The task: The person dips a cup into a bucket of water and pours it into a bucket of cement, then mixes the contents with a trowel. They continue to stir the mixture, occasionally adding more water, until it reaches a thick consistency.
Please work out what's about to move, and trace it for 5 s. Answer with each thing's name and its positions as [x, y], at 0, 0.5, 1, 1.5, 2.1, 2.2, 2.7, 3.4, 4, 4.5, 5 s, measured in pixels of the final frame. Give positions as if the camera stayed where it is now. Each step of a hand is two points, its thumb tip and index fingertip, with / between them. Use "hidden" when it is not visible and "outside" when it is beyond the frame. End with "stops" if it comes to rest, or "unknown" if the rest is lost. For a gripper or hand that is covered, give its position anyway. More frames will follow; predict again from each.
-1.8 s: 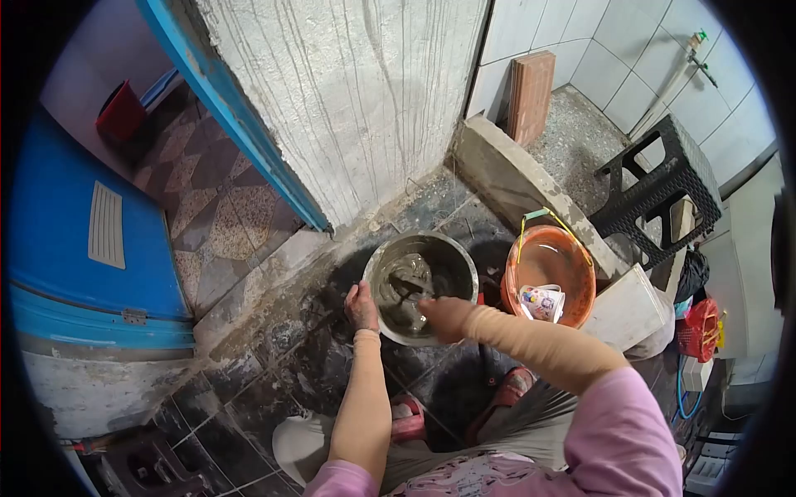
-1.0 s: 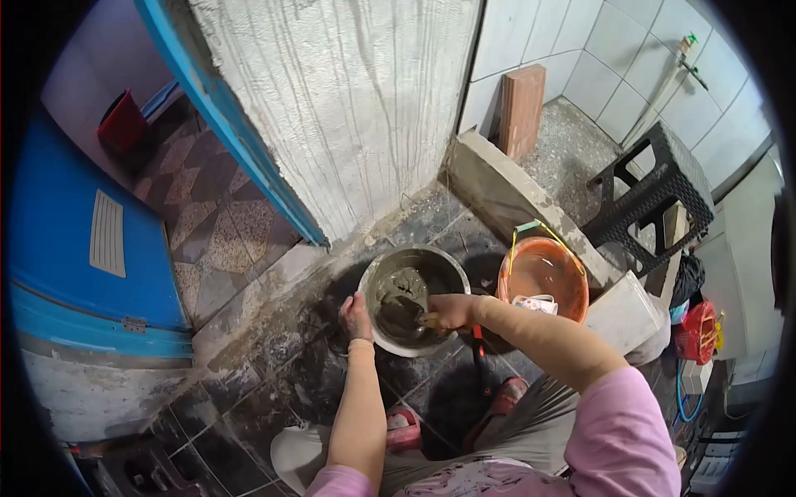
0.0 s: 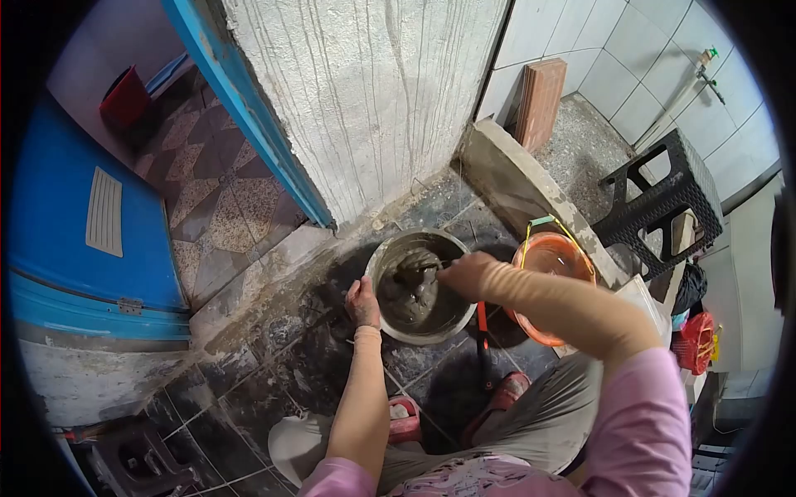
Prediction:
metal trowel with wooden handle: [425, 271] [420, 296] [418, 292] [456, 288] [441, 261] [430, 262] [434, 256] [441, 260] [437, 255] [416, 268] [455, 257]
gray cement bucket: [422, 286] [423, 286] [422, 286] [429, 258] stops
left hand: [362, 277]/[361, 280] [364, 275]/[361, 279] [362, 273]/[364, 286] [373, 259]/[378, 269] [375, 256]/[373, 263] [373, 256]/[371, 263] [373, 260]/[374, 266] [375, 258]/[374, 262] [374, 256]/[379, 255] [373, 267]/[378, 266] [376, 266]/[381, 265]
right hand: [458, 289]/[442, 279] [431, 325]/[432, 314] [445, 325]/[432, 304] [483, 325]/[477, 311] [463, 281]/[458, 271] [452, 282]/[449, 274] [457, 275]/[457, 264] [467, 283]/[463, 277] [448, 278]/[448, 268] [430, 296]/[431, 284] [481, 278]/[484, 273]

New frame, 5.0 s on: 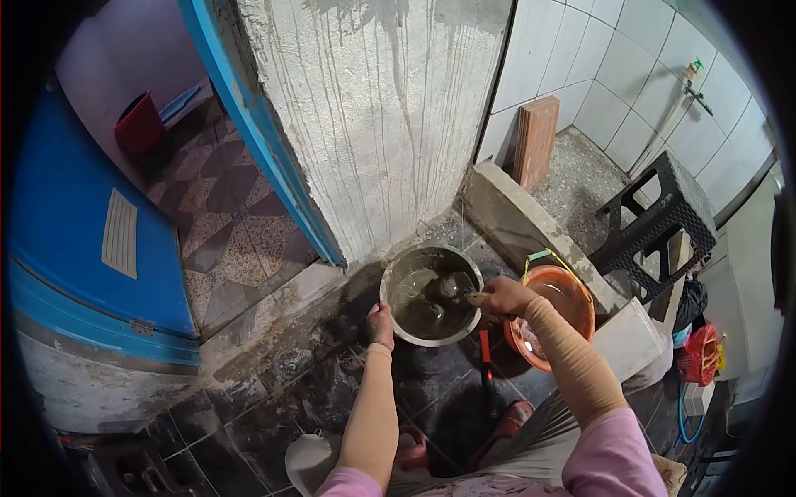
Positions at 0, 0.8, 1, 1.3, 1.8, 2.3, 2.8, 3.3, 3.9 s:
metal trowel with wooden handle: [458, 292] [424, 327] [447, 319] [448, 283] [425, 307] [451, 294] [419, 324] [463, 301] [451, 335]
right hand: [482, 310]/[485, 305] [455, 351]/[443, 340] [481, 334]/[476, 323] [463, 294]/[472, 294] [453, 335]/[445, 326] [477, 305]/[476, 300] [456, 352]/[441, 337] [498, 346]/[495, 327] [471, 383]/[471, 365]

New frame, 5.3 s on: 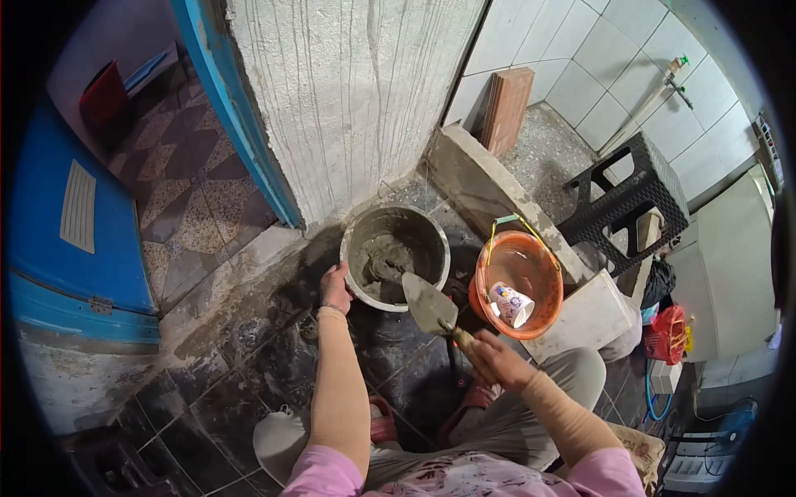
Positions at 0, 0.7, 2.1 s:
metal trowel with wooden handle: [438, 314] [455, 267] [401, 248]
right hand: [476, 343]/[469, 349] [490, 283]/[493, 277] [439, 256]/[437, 248]

